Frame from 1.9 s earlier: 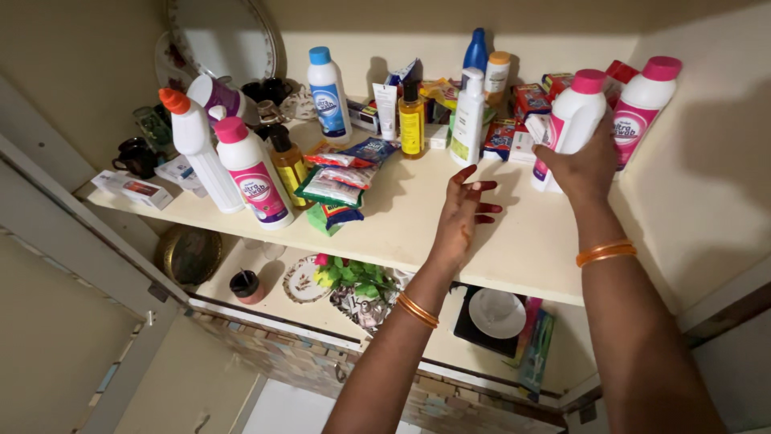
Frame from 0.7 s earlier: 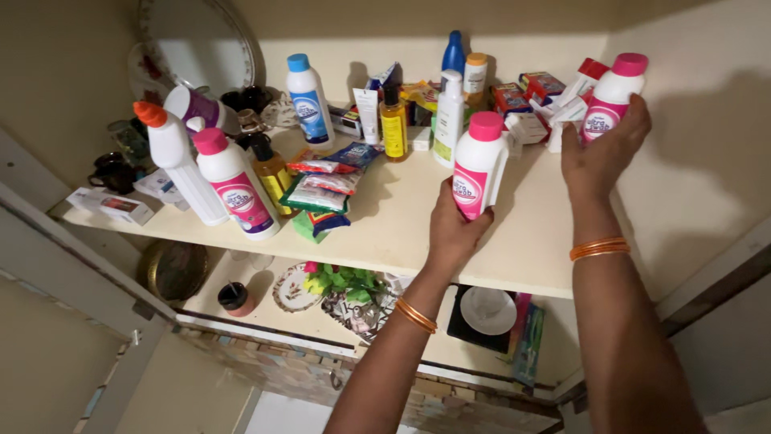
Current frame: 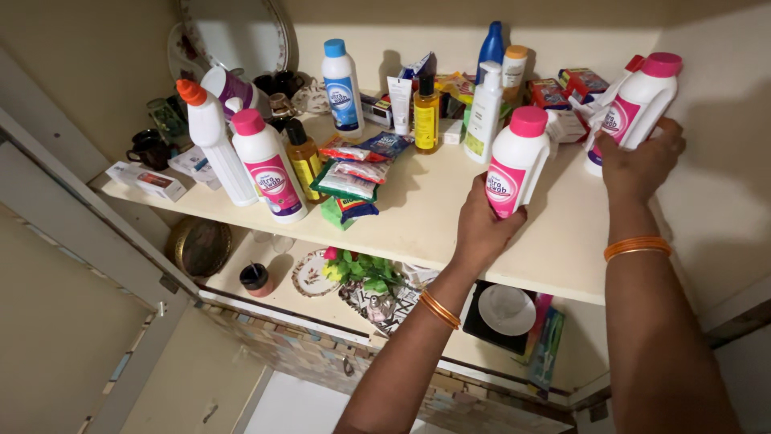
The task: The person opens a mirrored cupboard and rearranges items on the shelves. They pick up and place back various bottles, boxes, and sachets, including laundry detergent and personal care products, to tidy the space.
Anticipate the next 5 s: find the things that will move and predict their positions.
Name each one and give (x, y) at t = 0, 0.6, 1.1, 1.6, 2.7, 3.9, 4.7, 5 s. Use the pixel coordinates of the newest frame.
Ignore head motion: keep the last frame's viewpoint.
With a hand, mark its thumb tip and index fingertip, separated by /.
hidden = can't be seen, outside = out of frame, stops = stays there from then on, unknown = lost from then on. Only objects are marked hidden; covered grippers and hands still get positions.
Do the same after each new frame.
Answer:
white detergent bottle with pink cap: (516, 164) (517, 165) (480, 198) (196, 217) (70, 269) (183, 155) stops
white detergent bottle with pink cap: (634, 111) (604, 125) (553, 164) (303, 235) (164, 140) (145, 143) stops
left hand: (524, 210)/(500, 175) (528, 209)/(500, 177) (501, 229)/(471, 201) (237, 241)/(212, 223) (108, 287)/(87, 270) (219, 174)/(177, 163) (239, 207)/(195, 193) (244, 218)/(198, 203)
right hand: (599, 139)/(658, 119) (561, 155)/(599, 131) (523, 204)/(539, 185) (318, 272)/(329, 243) (184, 178)/(223, 148) (399, 177)/(415, 168) (401, 172)/(411, 171) (405, 170)/(408, 170)

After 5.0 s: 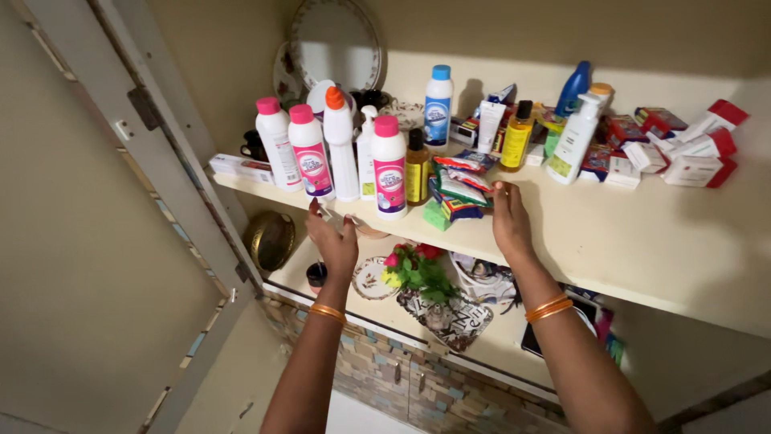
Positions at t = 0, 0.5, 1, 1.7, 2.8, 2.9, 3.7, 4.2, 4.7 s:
small white and red box: (644, 156) (644, 156) (644, 156) (644, 156) (674, 143) (648, 155) (568, 187) (570, 196) (556, 183)
left hand: (348, 216)/(312, 198) (396, 207)/(368, 180) (587, 242)/(603, 219) (610, 217)/(573, 171) (585, 191)/(576, 180) (586, 199)/(576, 180) (601, 202)/(555, 176) (584, 207)/(545, 173) (556, 174)/(535, 171)
right hand: (501, 185)/(497, 187) (563, 236)/(574, 214) (658, 220)/(669, 216) (605, 220)/(631, 202) (647, 155)/(664, 137) (657, 148)/(658, 139) (581, 183)/(567, 177) (575, 193)/(559, 179) (647, 146)/(646, 125)

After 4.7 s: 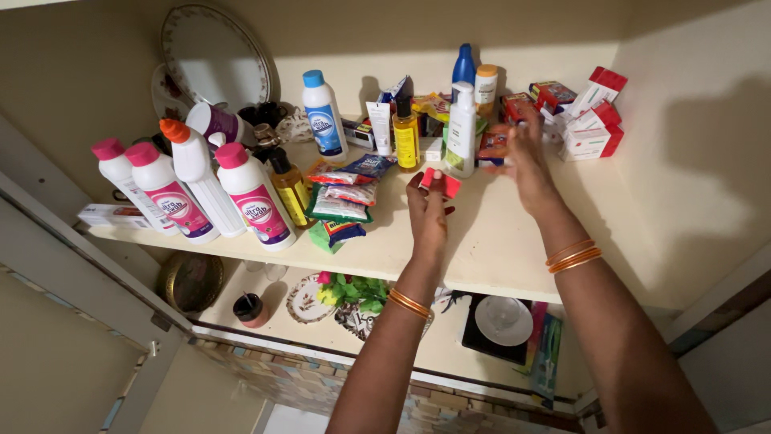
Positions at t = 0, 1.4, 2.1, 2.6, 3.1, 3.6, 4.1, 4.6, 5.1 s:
small white and red box: (440, 183) (453, 184) (437, 197) (361, 168) (325, 177) stops
left hand: (436, 175)/(425, 171) (457, 188)/(426, 172) (366, 293)/(362, 262) (334, 244)/(292, 224) (336, 227)/(292, 197) (335, 226)/(295, 200) (334, 227)/(301, 203) (501, 228)/(496, 178) (546, 181)/(525, 154)
right hand: (517, 134)/(522, 109) (459, 199)/(449, 177) (452, 186)/(453, 206) (379, 160)/(380, 166) (320, 185)/(340, 157) (359, 197)/(365, 157) (497, 237)/(525, 199) (505, 241)/(519, 213) (517, 240)/(527, 217)

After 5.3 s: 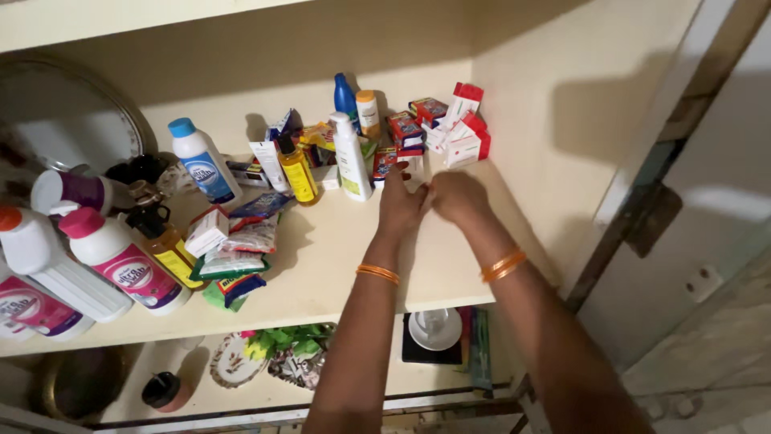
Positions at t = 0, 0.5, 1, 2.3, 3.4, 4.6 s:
small white and red box: (465, 129) (452, 131) (437, 133) (342, 239) (327, 244) (335, 252)
small white and red box: (467, 149) (452, 148) (434, 147) (429, 219) (370, 240) (378, 229)
left hand: (425, 187)/(403, 163) (419, 184)/(399, 159) (415, 170)/(397, 158) (305, 215)/(337, 223) (277, 230)/(311, 226) (292, 234)/(322, 236)
right hand: (438, 197)/(438, 193) (454, 153)/(446, 132) (433, 156)/(442, 127) (420, 223)/(424, 193) (356, 242)/(363, 219) (390, 218)/(362, 223)

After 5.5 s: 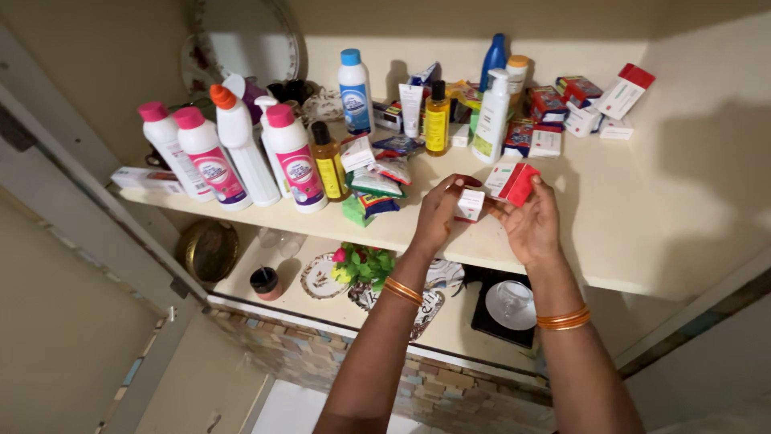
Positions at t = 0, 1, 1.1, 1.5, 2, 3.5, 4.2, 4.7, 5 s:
small white and red box: (470, 204) (342, 223) (341, 217) (338, 207) (344, 203) (326, 206) stops
small white and red box: (512, 182) (401, 209) (402, 210) (405, 210) (411, 206) (403, 206) stops
left hand: (460, 180)/(478, 186) (355, 223)/(328, 202) (355, 221)/(324, 196) (353, 215)/(313, 186) (357, 210)/(315, 185) (523, 173)/(519, 159) (518, 164)/(518, 154) stops
right hand: (540, 177)/(512, 169) (383, 224)/(415, 182) (385, 225)/(418, 181) (387, 224)/(421, 179) (393, 225)/(425, 179) (518, 205)/(522, 197) (534, 162)/(538, 147) (544, 144)/(556, 137) (531, 166)/(557, 130)

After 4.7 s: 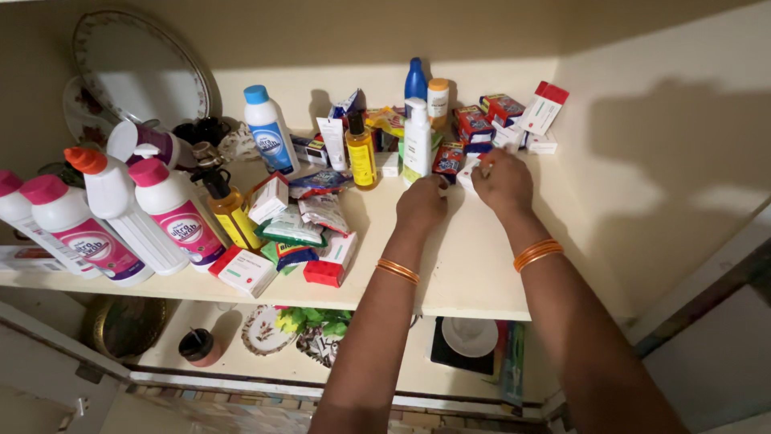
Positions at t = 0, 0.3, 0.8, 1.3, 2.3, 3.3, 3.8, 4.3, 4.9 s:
small white and red box: (470, 172) (473, 173) (459, 157) (450, 144) (417, 142) (462, 164) (450, 163) (230, 276) (228, 281)
left hand: (443, 199)/(444, 187) (444, 200)/(444, 188) (449, 168)/(447, 177) (437, 161)/(431, 146) (417, 158)/(390, 141) (467, 186)/(448, 154) (447, 179)/(434, 154) (230, 294)/(200, 282) (250, 291)/(203, 282)
right hand: (473, 174)/(484, 165) (464, 196)/(484, 157) (455, 183)/(475, 132) (447, 184)/(471, 110) (448, 180)/(482, 122) (461, 177)/(467, 133) (455, 178)/(470, 149) (344, 231)/(350, 180) (306, 271)/(323, 220)

